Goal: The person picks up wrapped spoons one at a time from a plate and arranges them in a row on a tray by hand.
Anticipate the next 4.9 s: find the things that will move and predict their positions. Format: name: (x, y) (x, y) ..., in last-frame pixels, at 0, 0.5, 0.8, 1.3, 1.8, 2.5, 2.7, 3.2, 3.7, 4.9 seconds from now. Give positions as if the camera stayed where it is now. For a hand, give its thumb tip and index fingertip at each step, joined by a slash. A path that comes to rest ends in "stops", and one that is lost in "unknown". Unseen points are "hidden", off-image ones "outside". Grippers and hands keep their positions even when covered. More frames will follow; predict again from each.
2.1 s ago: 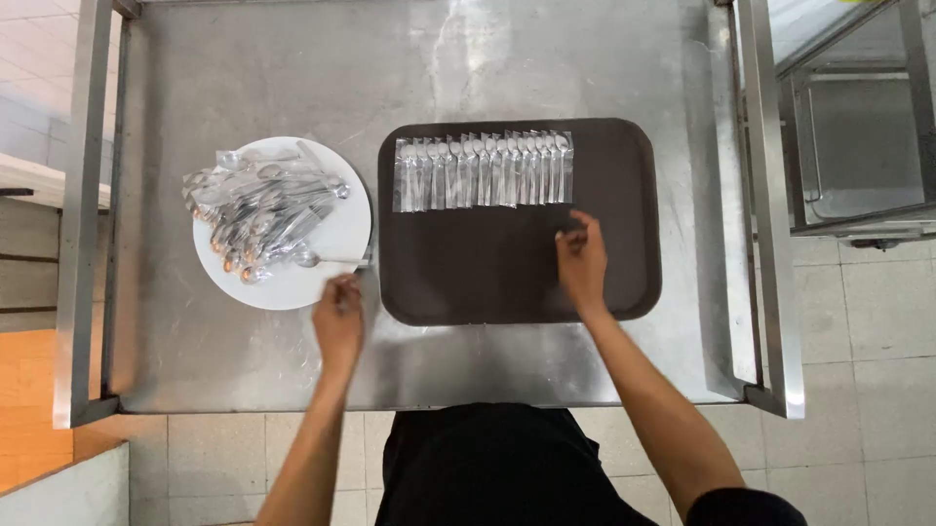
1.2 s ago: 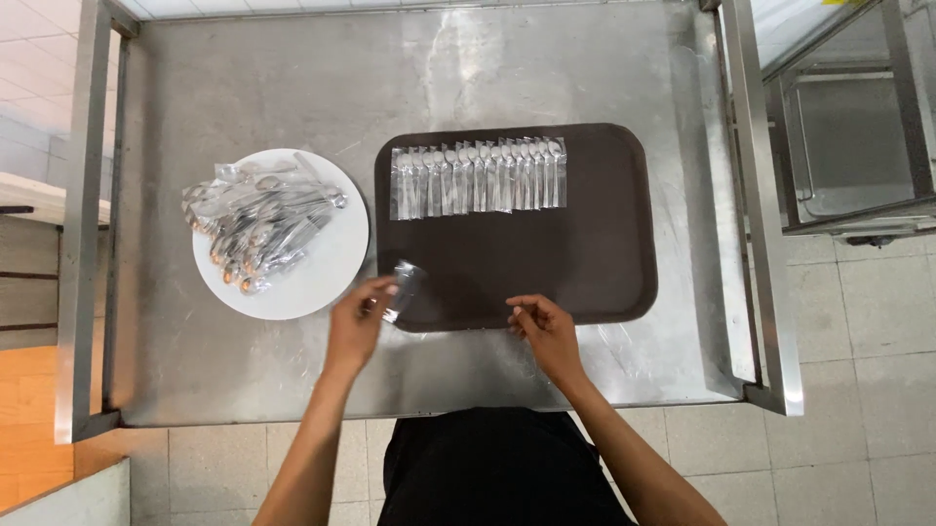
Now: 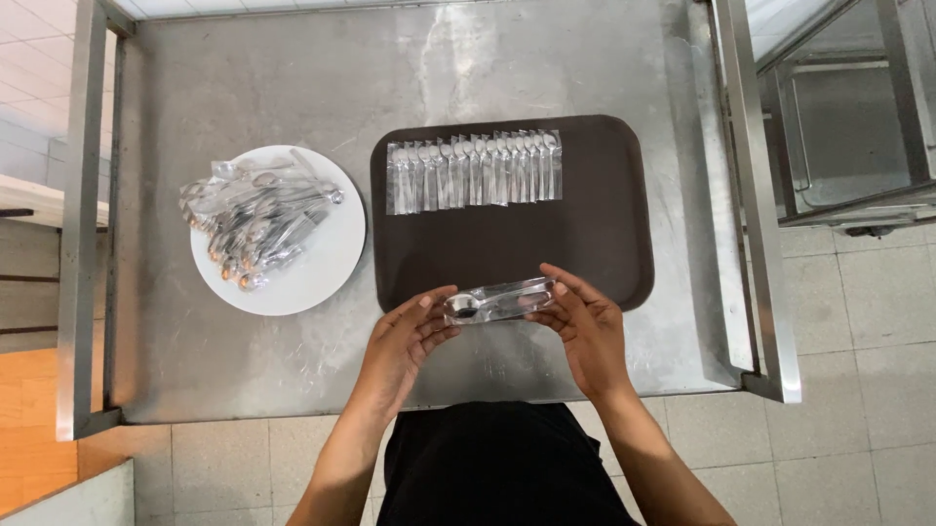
left hand: (428, 299)/(453, 291) (417, 298)/(444, 286) (419, 301)/(444, 287) (442, 317)/(444, 288) (448, 317)/(455, 297) (423, 296)/(453, 295) (414, 294)/(452, 294) (421, 295)/(455, 293) (430, 290)/(458, 275) (460, 263)/(483, 245)
right hand: (556, 287)/(543, 270) (568, 287)/(551, 268) (567, 292)/(550, 269) (531, 312)/(536, 283) (535, 299)/(535, 288) (555, 285)/(545, 276) (562, 284)/(544, 275) (546, 294)/(547, 274) (532, 306)/(537, 281) (511, 323)/(495, 310)

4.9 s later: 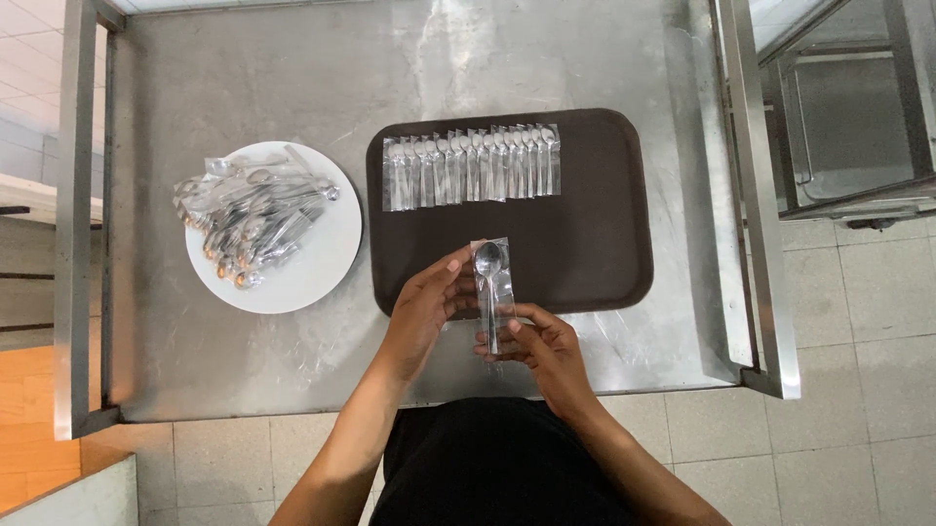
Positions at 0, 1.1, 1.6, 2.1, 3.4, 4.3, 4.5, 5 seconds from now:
plastic-wrapped metal spoon: (493, 298) (491, 296) (494, 301) (483, 302) (477, 296) (491, 274) (491, 274) (499, 266)
left hand: (457, 262)/(480, 243) (465, 268)/(480, 243) (486, 298)/(475, 241) (474, 281)/(482, 240) (452, 266)/(476, 245) (492, 368)/(510, 377) stops
right hand: (510, 322)/(493, 309) (510, 321)/(499, 302) (508, 323)/(494, 313) (492, 328)/(497, 307) (483, 360)/(486, 322) (501, 334)/(503, 301) (501, 334)/(503, 300) (509, 322)/(511, 291)

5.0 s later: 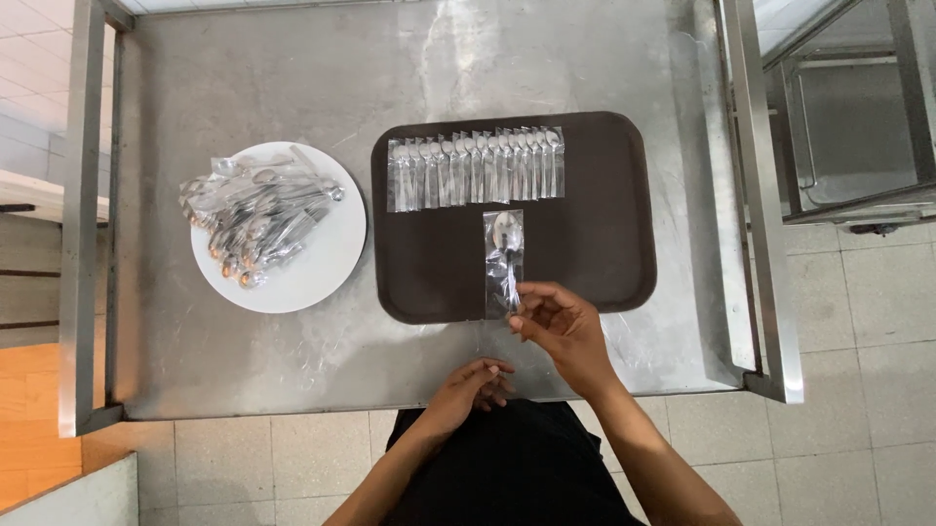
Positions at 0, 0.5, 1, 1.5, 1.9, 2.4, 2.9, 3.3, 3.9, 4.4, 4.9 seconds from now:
plastic-wrapped metal spoon: (505, 266) (547, 220) (567, 163) stops
plastic-wrapped metal spoon: hidden hidden hidden hidden hidden hidden hidden hidden (279, 251) (278, 273) (278, 279)
plastic-wrapped metal spoon: hidden hidden hidden hidden hidden hidden hidden hidden (287, 239) (302, 262) (308, 265)
left hand: (494, 367)/(514, 372) (491, 365)/(511, 374) (483, 367)/(502, 374) (481, 365)/(500, 370) (480, 363)/(498, 369) (477, 362)/(498, 366) (474, 354)/(492, 359) (334, 286)/(347, 280) (281, 279)/(276, 275) (285, 287)/(282, 283) (272, 279)/(273, 274)
right hand: (513, 322)/(515, 291) (552, 262)/(557, 240) (574, 191)/(577, 181) (572, 188)/(572, 182) (574, 186)/(569, 179) (555, 187)/(567, 165) (556, 199)/(559, 172) (540, 284)/(536, 270) (511, 332)/(504, 323) stops

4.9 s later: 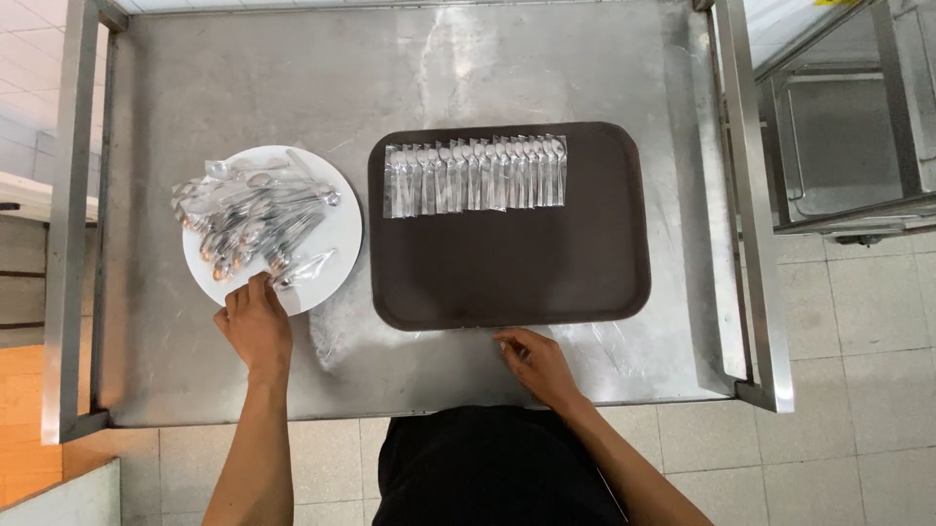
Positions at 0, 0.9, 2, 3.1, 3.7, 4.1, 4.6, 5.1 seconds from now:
plastic-wrapped metal spoon: (272, 286) (469, 326) (488, 317) (498, 326) stops
left hand: (266, 287)/(267, 282) (461, 336)/(475, 328) (434, 314)/(454, 319) (440, 330)/(441, 300) (454, 337)/(461, 328) (433, 321)/(461, 315) stops
right hand: (504, 344)/(495, 337) (477, 322)/(479, 311) (536, 320)/(543, 293) (524, 343)/(527, 309) (533, 319)/(533, 306) (562, 312)/(541, 287) (565, 315)/(545, 285) (553, 318)/(543, 288)

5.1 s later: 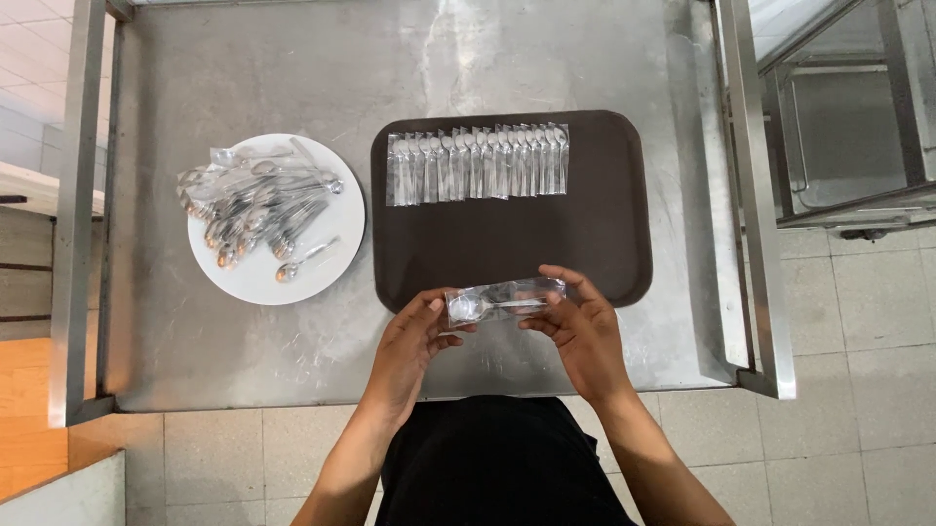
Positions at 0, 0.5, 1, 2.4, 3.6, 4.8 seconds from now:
plastic-wrapped metal spoon: (503, 301) (498, 298) (501, 303) (497, 295) (500, 280) (494, 282)
left hand: (433, 301)/(461, 295) (480, 314)/(474, 289) (477, 270)/(491, 258) (481, 274)/(484, 245) (494, 280)/(497, 269) (484, 276)/(488, 263)
right hand: (553, 296)/(543, 268) (532, 305)/(532, 283) (502, 329)/(506, 314) (514, 306)/(501, 303) (493, 330)/(501, 303) (508, 322)/(531, 269)

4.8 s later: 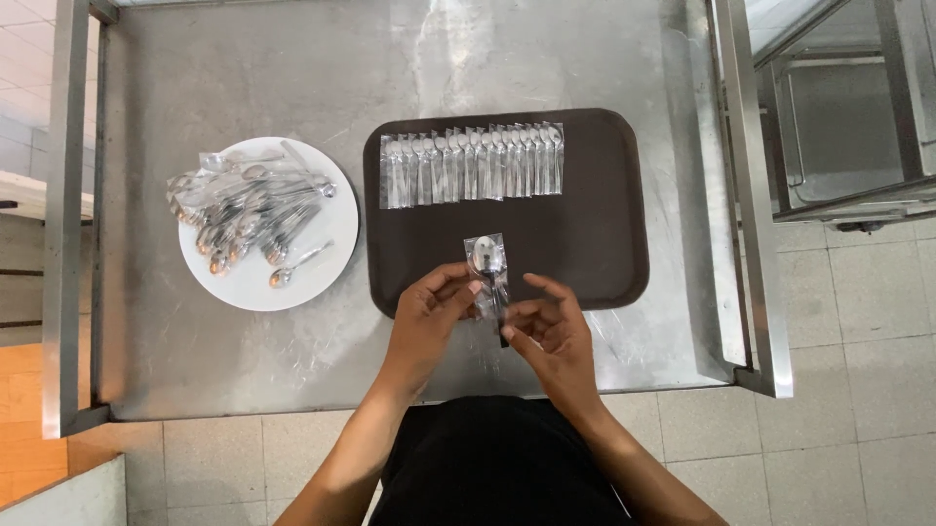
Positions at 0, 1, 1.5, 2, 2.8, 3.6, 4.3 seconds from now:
plastic-wrapped metal spoon: (490, 289) (488, 283) (489, 279) (491, 271) (525, 254) (571, 159) (562, 158)
left hand: (479, 285)/(483, 271) (477, 279)/(483, 268) (457, 272)/(480, 270) (482, 359)/(498, 362) (480, 362)/(497, 369) (472, 366)/(490, 372) (468, 363)/(486, 369)
right hand: (504, 330)/(526, 276) (496, 333)/(499, 312) (498, 334)/(499, 310) (502, 329)/(503, 305) (533, 300)/(533, 280) (577, 185)/(577, 175) (567, 186)/(571, 176)

